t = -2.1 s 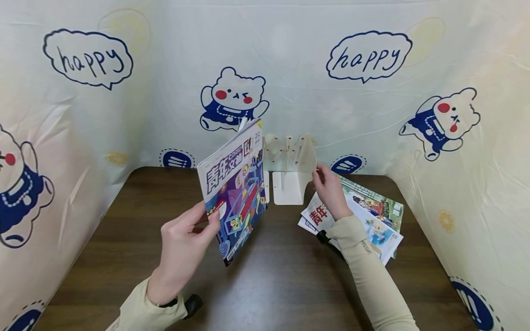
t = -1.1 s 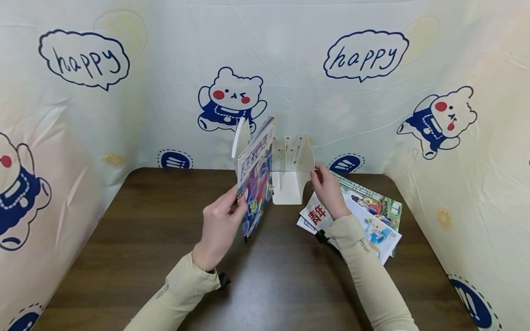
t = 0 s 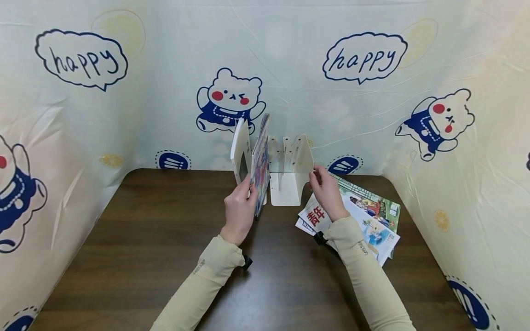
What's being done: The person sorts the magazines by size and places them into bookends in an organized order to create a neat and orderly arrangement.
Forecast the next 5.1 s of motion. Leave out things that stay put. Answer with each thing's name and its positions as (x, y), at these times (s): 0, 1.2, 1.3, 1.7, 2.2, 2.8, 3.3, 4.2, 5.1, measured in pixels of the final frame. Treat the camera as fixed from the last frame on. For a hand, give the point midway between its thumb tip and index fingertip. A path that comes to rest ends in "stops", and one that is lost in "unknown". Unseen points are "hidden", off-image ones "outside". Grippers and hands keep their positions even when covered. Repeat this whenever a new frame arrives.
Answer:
left hand: (245, 178) (250, 173) (250, 174) (252, 177) (254, 179) (254, 183) (253, 185) (247, 190) (242, 201)
right hand: (302, 170) (302, 170) (302, 170) (301, 170) (302, 171) (301, 171) (301, 170) (302, 171) (304, 189)

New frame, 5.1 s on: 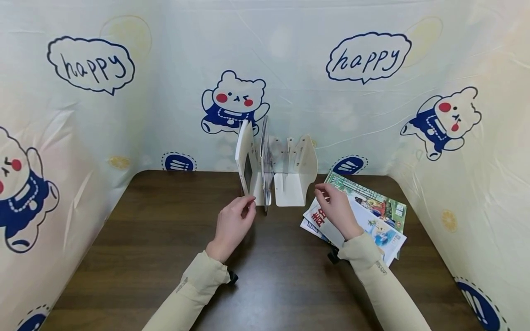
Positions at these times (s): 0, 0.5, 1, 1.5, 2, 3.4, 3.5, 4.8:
white magazine with red title and dark back cover: (365, 229) (365, 229) (365, 229) (365, 229) (365, 229) (365, 229) (365, 229) (352, 221)
left hand: (247, 202) (239, 208) (232, 212) (226, 200) (228, 178) (232, 171) stops
right hand: (308, 189) (307, 204) (307, 213) (307, 214) (310, 215) (334, 239) stops

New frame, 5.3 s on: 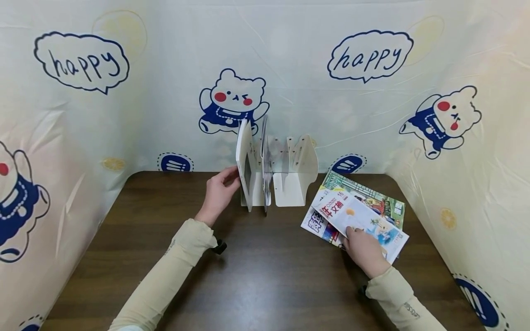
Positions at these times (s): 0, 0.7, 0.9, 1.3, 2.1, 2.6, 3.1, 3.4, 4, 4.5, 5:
white magazine with red title and dark back cover: (361, 222) (362, 223) (359, 222) (359, 223) (343, 219) (330, 202) (323, 188) (313, 178) (296, 160) (285, 157) (278, 160)
right hand: (338, 240) (342, 242) (341, 241) (355, 242) (350, 232) (344, 220) (334, 207) (323, 201) (298, 181) (284, 175) (276, 177)

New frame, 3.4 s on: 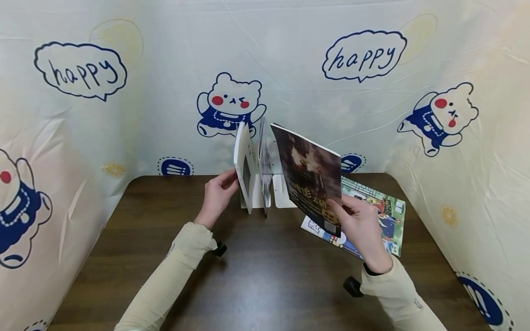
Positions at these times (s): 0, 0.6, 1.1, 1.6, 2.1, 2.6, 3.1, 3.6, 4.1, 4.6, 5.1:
white magazine with red title and dark back cover: (309, 178) (293, 161) (282, 158) (276, 161) (273, 165) (266, 166) (264, 169) stops
right hand: (320, 201) (295, 182) (282, 176) (274, 179) (268, 184) (259, 188) (260, 194) (263, 200) (277, 208) (296, 216) (315, 230)

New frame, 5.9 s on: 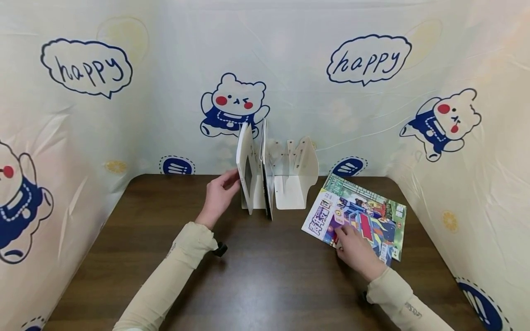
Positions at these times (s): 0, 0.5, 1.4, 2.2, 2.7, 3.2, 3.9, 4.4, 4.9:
purple-blue magazine with yellow back cover: (355, 224) (355, 224) (356, 223) (356, 219) (348, 217) (337, 215) (327, 205) (315, 189) (296, 167)
right hand: (328, 241) (332, 241) (339, 243) (352, 234) (355, 227) (352, 224) (340, 213) (325, 191) (303, 172)

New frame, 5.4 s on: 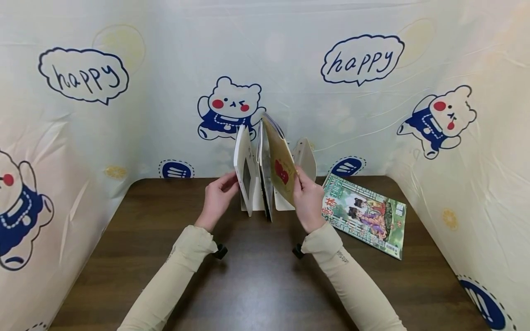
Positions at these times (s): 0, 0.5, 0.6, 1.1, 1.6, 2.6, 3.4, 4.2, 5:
purple-blue magazine with yellow back cover: (282, 163) (275, 166) (275, 166) (272, 167) (270, 168) (266, 169) stops
right hand: (286, 169) (279, 177) (278, 178) (273, 183) (267, 187) (262, 191) (264, 198) (308, 212) (342, 227)

